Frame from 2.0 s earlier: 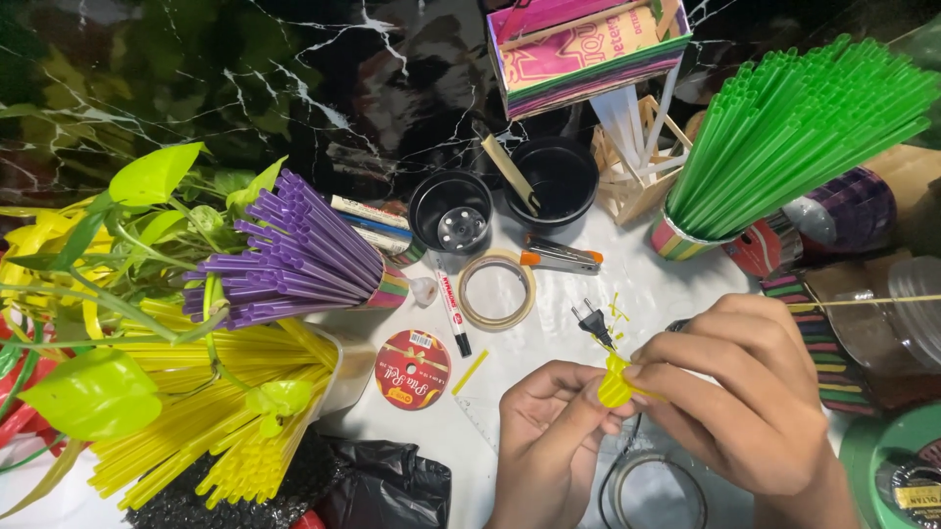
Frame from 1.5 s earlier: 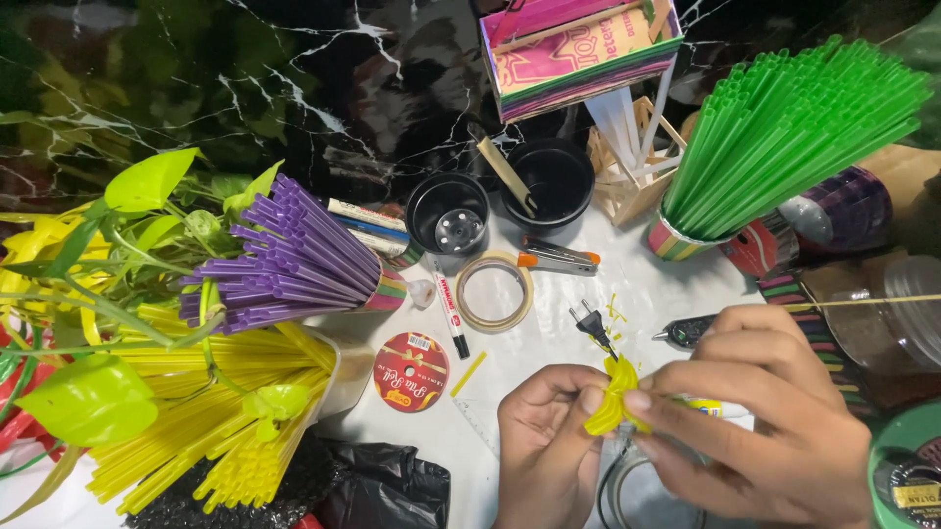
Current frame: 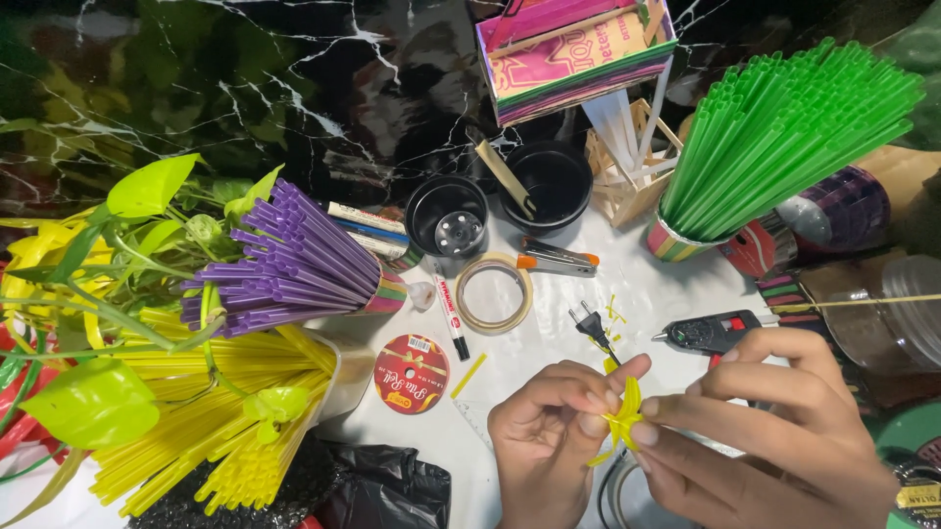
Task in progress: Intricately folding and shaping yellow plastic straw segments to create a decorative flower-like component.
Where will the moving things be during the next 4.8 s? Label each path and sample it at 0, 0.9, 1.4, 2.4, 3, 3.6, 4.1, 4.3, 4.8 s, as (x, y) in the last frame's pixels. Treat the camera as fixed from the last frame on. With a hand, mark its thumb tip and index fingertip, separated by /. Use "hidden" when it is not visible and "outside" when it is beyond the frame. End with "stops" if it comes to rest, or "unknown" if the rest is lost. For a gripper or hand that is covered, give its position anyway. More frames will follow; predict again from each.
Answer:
yellow straw flower: (623, 419) (624, 415) (620, 444) (618, 421) (601, 398) (610, 405) (626, 347) (625, 350) (622, 376)
left hand: (595, 414)/(599, 409) (597, 411)/(602, 407) (593, 431)/(607, 425) (591, 404)/(603, 410) (583, 391)/(595, 384) (592, 386)/(603, 379) (621, 382)/(601, 366) (614, 368)/(604, 368) (600, 393)/(592, 391)
right hand: (643, 439)/(632, 430) (642, 430)/(629, 423) (643, 459)/(652, 451) (637, 472)/(623, 441) (708, 423)/(717, 406) (628, 411)/(608, 386) (626, 357)/(653, 342) (623, 354)/(650, 342) (663, 392)/(658, 384)

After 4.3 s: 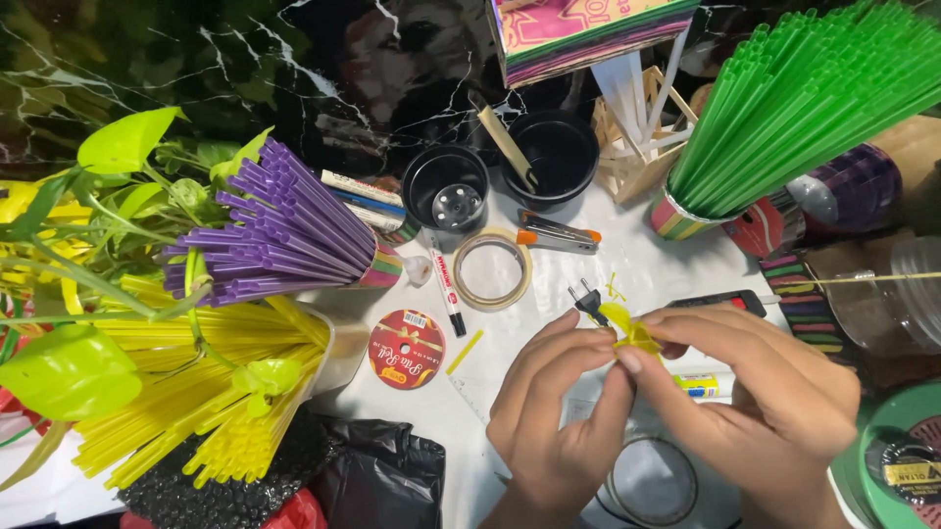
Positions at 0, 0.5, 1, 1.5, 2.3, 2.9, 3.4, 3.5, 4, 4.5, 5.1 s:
yellow straw flower: (631, 334) (628, 360) (636, 380) (637, 388) (637, 431) (632, 415) (631, 442) (633, 445) (600, 397) (597, 391) (562, 348)
left hand: (619, 353)/(608, 352) (605, 377)/(597, 376) (615, 391)/(615, 387) (622, 394)/(618, 389) (630, 431)/(624, 414) (626, 408)/(615, 384) (619, 435)/(601, 388) (623, 437)/(599, 391) (586, 390)/(540, 364) (588, 387)/(539, 361) (554, 362)/(507, 346)
right hand: (628, 338)/(657, 326) (669, 378)/(665, 369) (666, 384)/(664, 362) (667, 404)/(651, 374) (653, 417)/(646, 406) (655, 397)/(645, 391) (653, 428)/(637, 417) (654, 428)/(637, 417) (690, 379)/(680, 343) (640, 421)/(644, 405) (679, 411)/(685, 399)

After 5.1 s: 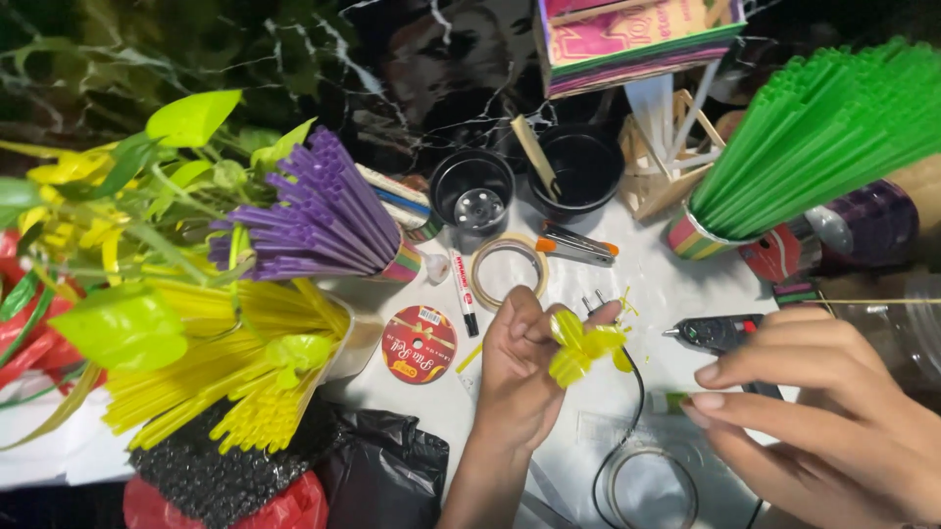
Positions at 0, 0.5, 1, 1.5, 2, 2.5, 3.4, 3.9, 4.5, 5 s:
yellow straw flower: (582, 345) (527, 300) (497, 302) (505, 298) (592, 378) (627, 416) (635, 409) (633, 397) (639, 390) (654, 403)
yellow straw petal: (562, 360) (562, 360) (562, 360) (553, 351) (708, 374) (738, 450) (748, 451) (773, 442) (731, 420) (694, 435)
left hand: (575, 357)/(527, 341) (526, 327)/(475, 343) (499, 323)/(444, 347) (508, 318)/(448, 344) (574, 366)/(508, 383) (615, 405)/(528, 410) (614, 393)/(545, 403) (622, 395)/(547, 399) (629, 381)/(556, 402) (629, 398)/(564, 410)
right hand: (695, 411)/(704, 398) (618, 378)/(625, 364) (605, 355)/(589, 345) (573, 355)/(570, 359) (703, 371)/(684, 347) (704, 453)/(726, 418) (755, 431)/(733, 421) (760, 433)/(742, 406) (680, 424)/(735, 407) (681, 422)/(704, 398)

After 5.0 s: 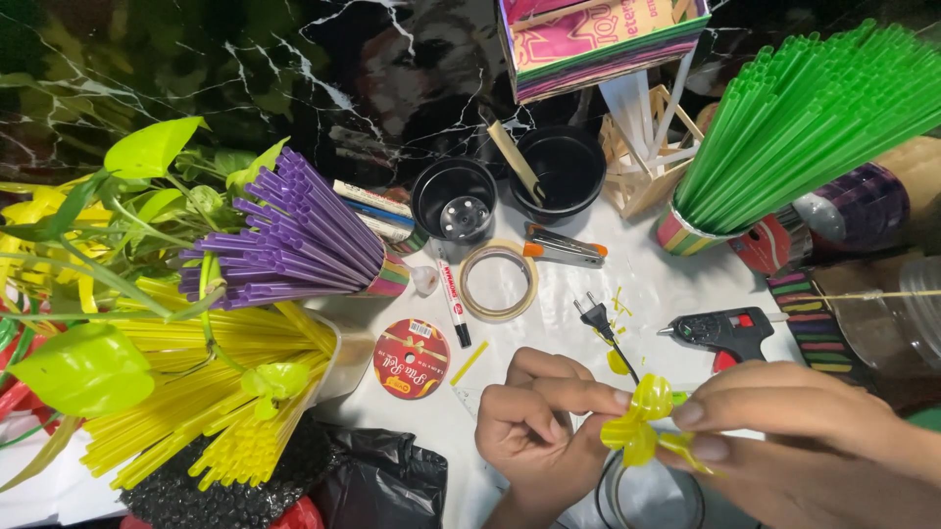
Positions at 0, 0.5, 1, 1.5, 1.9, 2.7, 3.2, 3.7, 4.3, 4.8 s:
yellow straw flower: (638, 419) (639, 415) (649, 418) (645, 423) (645, 419) (643, 420) (641, 418) (641, 412) (577, 343) (531, 337)
yellow straw petal: (682, 450) (670, 431) hidden hidden hidden hidden hidden hidden (694, 451) (662, 400)
left hand: (613, 415)/(549, 428) (618, 426)/(605, 421) (632, 413)/(624, 418) (631, 412)/(625, 412) (626, 413)/(621, 408) (627, 412)/(623, 408) (630, 411)/(627, 406) (632, 405)/(626, 402) (565, 360)/(541, 348) (540, 368)/(533, 355)
right hand: (669, 436)/(690, 411) (678, 444)/(687, 412) (668, 450)/(679, 411) (659, 445)/(668, 412) (663, 448)/(679, 408) (660, 445)/(665, 422) (678, 449)/(657, 421) (671, 443)/(652, 427) (721, 462)/(689, 437) (650, 412)/(673, 399)

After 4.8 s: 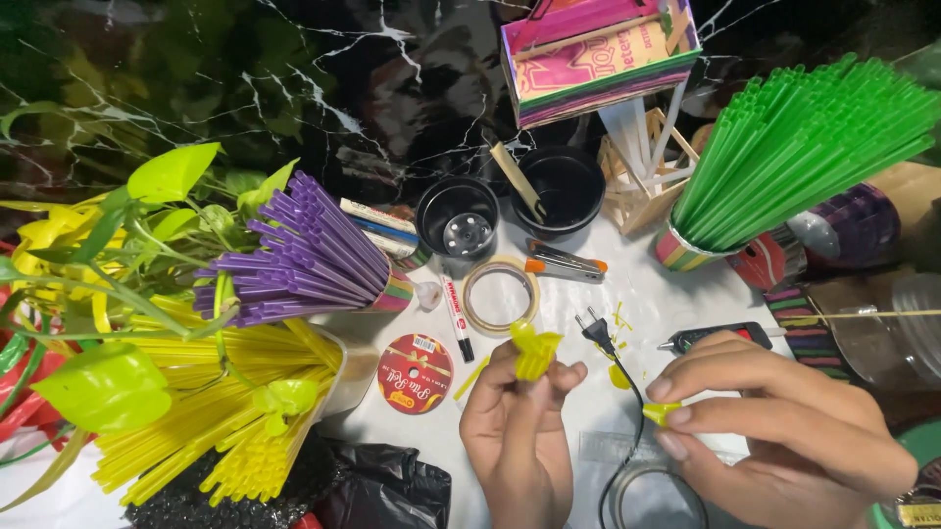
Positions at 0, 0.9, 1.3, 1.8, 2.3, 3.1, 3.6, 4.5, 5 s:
yellow straw flower: (534, 351) (580, 391) (616, 395) (596, 375) (672, 353) (666, 361) (657, 376) (684, 436) (679, 430)
yellow straw petal: (662, 413) (657, 430) (676, 424) (691, 416) (749, 459) (757, 357) (790, 377) hidden hidden
left hand: (543, 382)/(536, 369) (630, 427)/(590, 407) (620, 418)/(619, 409) (639, 403)/(607, 399) (642, 442)/(624, 435) (653, 373)/(647, 364) (635, 374)/(644, 367) (669, 437)/(662, 430) (664, 427)/(663, 418)
right hand: (651, 425)/(672, 413) (644, 454)/(658, 430) (649, 425)/(655, 414) (658, 417)/(658, 404) (702, 465)/(705, 461) (729, 358)/(733, 356) (764, 392)/(758, 389) (714, 443)/(708, 461) (711, 449)/(700, 444)

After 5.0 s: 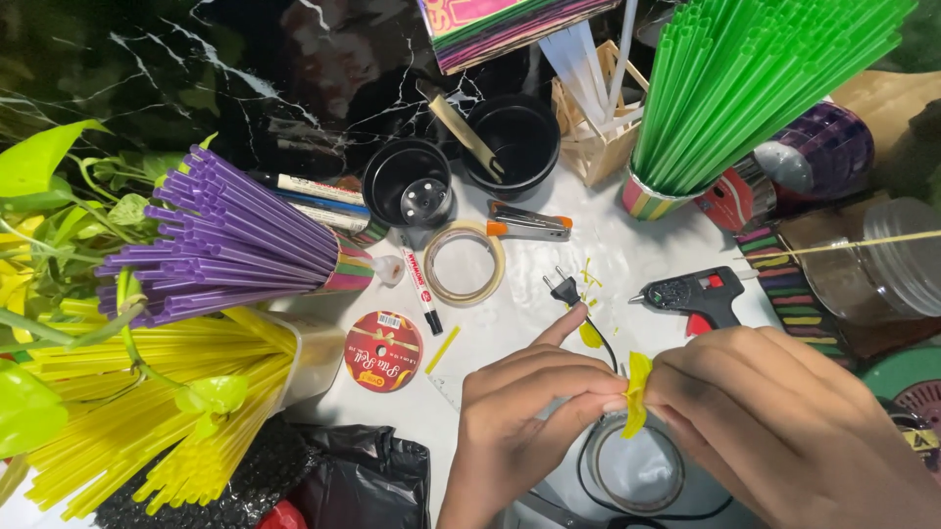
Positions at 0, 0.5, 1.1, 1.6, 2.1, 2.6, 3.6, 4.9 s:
yellow straw flower: (637, 394) (647, 399) (633, 379) (621, 379) (611, 372) (614, 406) (628, 420) (588, 361)
left hand: (621, 392)/(618, 383) (626, 403)/(624, 391) (618, 393)/(615, 384) (612, 392)/(608, 384) (604, 384)/(599, 375) (598, 404)/(596, 399) (612, 422)/(610, 408) (575, 373)/(576, 372)
right hand: (671, 411)/(661, 405) (676, 401)/(680, 415) (660, 398)/(656, 393) (653, 397)/(635, 385) (646, 390)/(629, 382) (638, 411)/(641, 408) (658, 449)/(645, 430) (619, 387)/(611, 359)

